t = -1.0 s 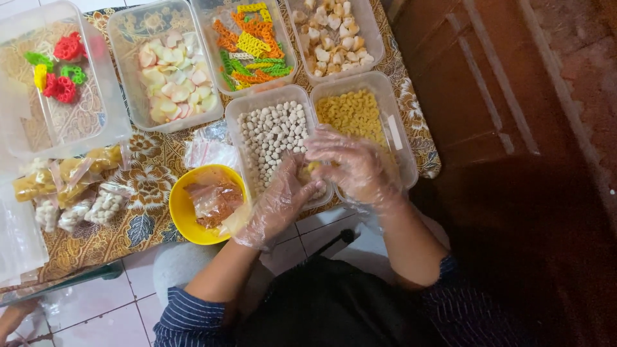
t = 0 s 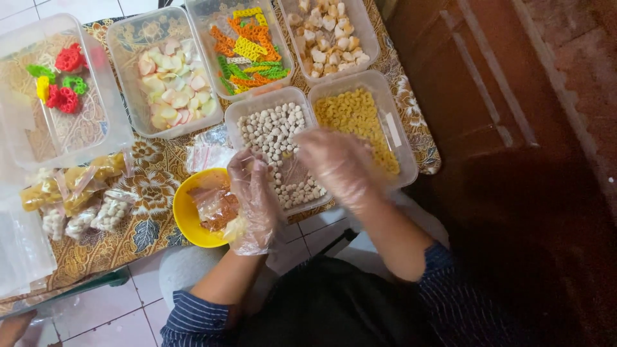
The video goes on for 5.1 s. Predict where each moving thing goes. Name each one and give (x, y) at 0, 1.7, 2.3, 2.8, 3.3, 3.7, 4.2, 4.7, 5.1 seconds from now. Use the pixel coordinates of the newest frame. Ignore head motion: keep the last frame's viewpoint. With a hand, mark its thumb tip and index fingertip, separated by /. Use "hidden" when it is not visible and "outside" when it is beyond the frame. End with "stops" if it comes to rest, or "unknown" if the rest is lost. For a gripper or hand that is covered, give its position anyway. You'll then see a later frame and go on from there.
small clear plastic bag of yellow macaroni: (251, 169) (269, 170) (295, 177) (310, 175) (310, 174) (302, 175) (308, 167) (307, 175) (309, 173)
left hand: (259, 157)/(250, 148) (285, 164)/(269, 151) (312, 168)/(315, 163) (327, 178)/(316, 161) (331, 182)/(316, 163) (319, 171)/(318, 164) (323, 173)/(313, 153) (327, 172)/(321, 169) (329, 178)/(318, 158)
right hand: (299, 148)/(297, 146) (300, 162)/(297, 165) (357, 158)/(354, 144) (364, 151)/(361, 150) (311, 172)/(317, 166) (354, 171)/(354, 156) (335, 146)/(336, 135) (354, 166)/(349, 151) (345, 149)/(344, 147)

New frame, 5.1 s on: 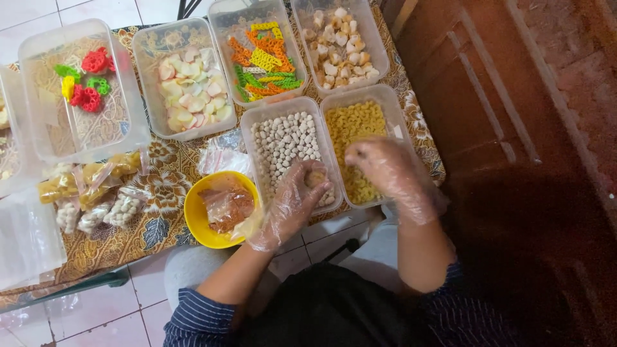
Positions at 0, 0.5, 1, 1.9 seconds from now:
right hand: (349, 158)/(348, 156) (343, 153)/(342, 137) (346, 169)/(345, 161) (325, 165)/(330, 156)

